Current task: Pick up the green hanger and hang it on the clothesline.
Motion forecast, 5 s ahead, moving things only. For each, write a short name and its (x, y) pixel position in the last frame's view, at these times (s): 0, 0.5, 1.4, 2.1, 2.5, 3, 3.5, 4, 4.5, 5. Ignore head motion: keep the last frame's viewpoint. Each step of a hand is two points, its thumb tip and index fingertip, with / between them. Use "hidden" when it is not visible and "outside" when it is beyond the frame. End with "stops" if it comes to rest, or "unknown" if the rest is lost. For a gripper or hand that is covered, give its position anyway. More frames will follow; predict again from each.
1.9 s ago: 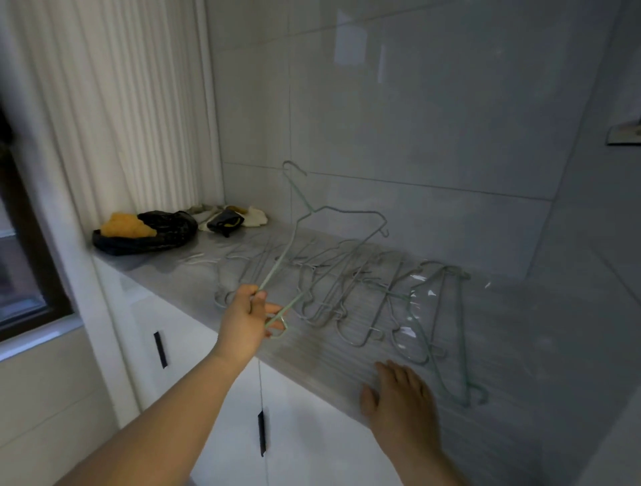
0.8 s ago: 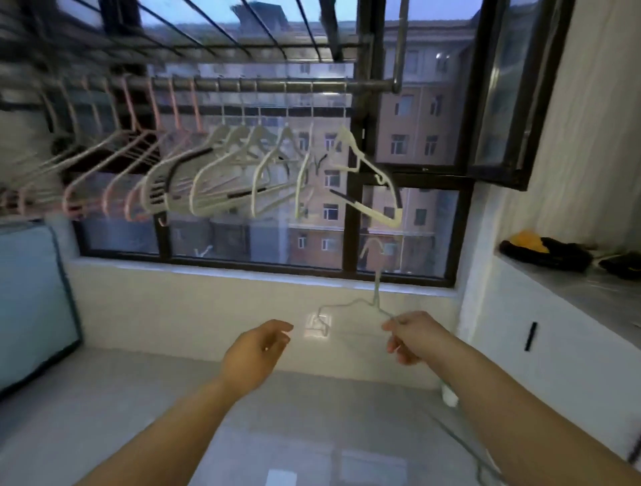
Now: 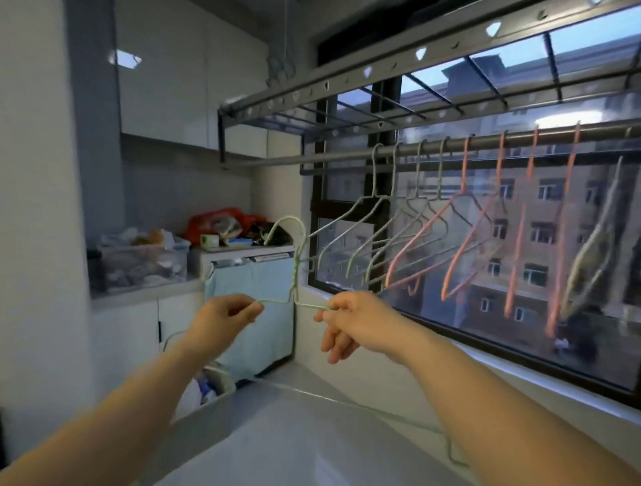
green wire hanger: (306, 351) (262, 274) (307, 223) (325, 225) (329, 230) (324, 231) stops
left hand: (260, 301)/(260, 313) (245, 229)/(248, 229) (303, 169)/(304, 148) (316, 167)/(321, 148) (319, 168)/(322, 149) (308, 179)/(310, 159) (287, 187)/(294, 182) (362, 244)/(379, 251) unknown
right hand: (320, 311)/(313, 323) (258, 244)/(254, 254) (316, 185)/(310, 200) (339, 195)/(329, 201) (345, 197)/(334, 203) (342, 191)/(331, 201) (316, 198)/(323, 205) (418, 256)/(435, 259) unknown

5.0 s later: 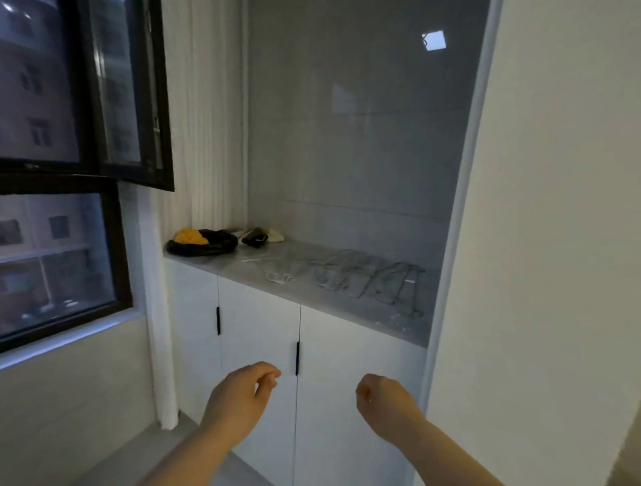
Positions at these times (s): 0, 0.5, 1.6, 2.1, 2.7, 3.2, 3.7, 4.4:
green wire hanger: (411, 291) (411, 291) (392, 269) (332, 245) (158, 315) hidden hidden hidden
left hand: (270, 371)/(281, 372) (313, 305)/(315, 302) (325, 305)/(323, 294) (291, 282)/(284, 272) (65, 333)/(48, 316) unknown
right hand: (364, 387)/(357, 388) (380, 309)/(380, 302) (398, 291)/(398, 286) (352, 258)/(348, 254) (238, 293)/(227, 288) outside unknown

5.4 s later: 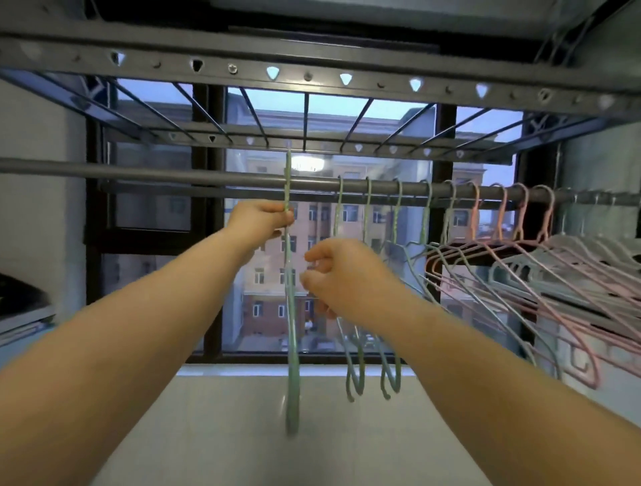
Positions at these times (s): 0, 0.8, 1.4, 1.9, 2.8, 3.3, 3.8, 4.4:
green wire hanger: (291, 311) (307, 292) (314, 304) (316, 300) (325, 296) (326, 296) (296, 299) (296, 299)
left hand: (292, 215)/(293, 207) (313, 210)/(314, 205) (319, 226)/(318, 223) (310, 229)/(301, 217) (315, 221)/(314, 216) (303, 225)/(305, 220) (282, 234)/(280, 230) (589, 462)/outside
right hand: (298, 265)/(298, 244) (379, 302)/(377, 292) (398, 311)/(393, 293) (399, 313)/(394, 301) (385, 334)/(380, 320) (381, 332)/(382, 325) (383, 335)/(386, 332) outside

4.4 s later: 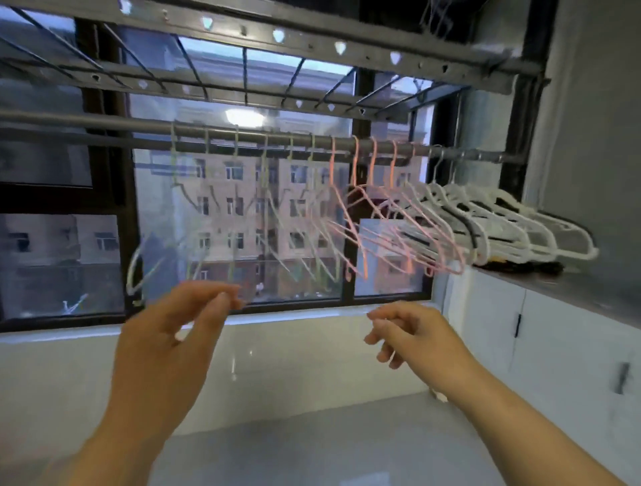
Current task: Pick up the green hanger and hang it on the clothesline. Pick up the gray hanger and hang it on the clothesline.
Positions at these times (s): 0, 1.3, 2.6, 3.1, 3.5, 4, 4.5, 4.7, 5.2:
light gray hanger: hidden (583, 295) (583, 295) (586, 298) (600, 290) (607, 286) (560, 290) (530, 315) (442, 402)
left hand: (251, 295)/(258, 298) (597, 341)/(599, 346) (608, 303)/(600, 307) (593, 308)/(595, 308) (592, 290)/(600, 291) (596, 284)/(601, 287) (575, 292)/(579, 294) (548, 302)/(555, 308) (427, 407)/(403, 396)
right hand: (369, 319)/(363, 320) outside outside outside outside outside (563, 277)/(566, 280) (543, 289)/(541, 291) (463, 368)/(459, 378)

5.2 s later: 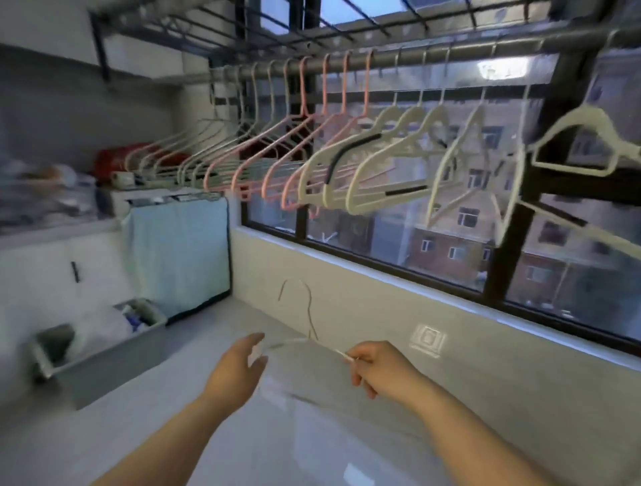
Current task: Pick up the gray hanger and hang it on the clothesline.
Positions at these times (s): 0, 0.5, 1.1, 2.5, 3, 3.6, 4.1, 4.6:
light gray hanger: (325, 381) (113, 262) (95, 193) (167, 142) (162, 150) (140, 131) (140, 131) hidden
left hand: (265, 351)/(264, 331) (88, 232)/(96, 231) (94, 153)/(102, 152) (196, 95)/(201, 102) (203, 105)/(201, 112) (175, 110)/(182, 110) (80, 106)/(58, 109) (193, 300)/(147, 300)
right hand: (356, 361)/(339, 365) (145, 243)/(138, 249) (96, 167)/(94, 168) (164, 115)/(176, 115) (165, 125)/(181, 128) (164, 125)/(174, 127) (137, 132)/(132, 134) (155, 304)/(143, 298)

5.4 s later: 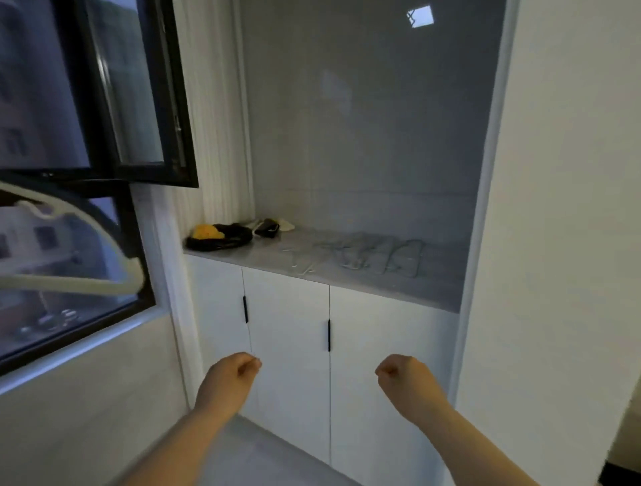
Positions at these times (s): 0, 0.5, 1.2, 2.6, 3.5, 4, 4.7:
light gray hanger: (306, 258) (306, 258) (315, 250) (298, 238) (267, 399) hidden hidden
left hand: (255, 357)/(260, 364) (296, 292)/(296, 292) (310, 268)/(299, 267) (289, 267)/(293, 263) (260, 481)/(273, 481) unknown
right hand: (382, 366)/(373, 367) (365, 275)/(364, 274) (345, 283)/(352, 270) (346, 277)/(351, 268) (251, 380)/(240, 380) unknown

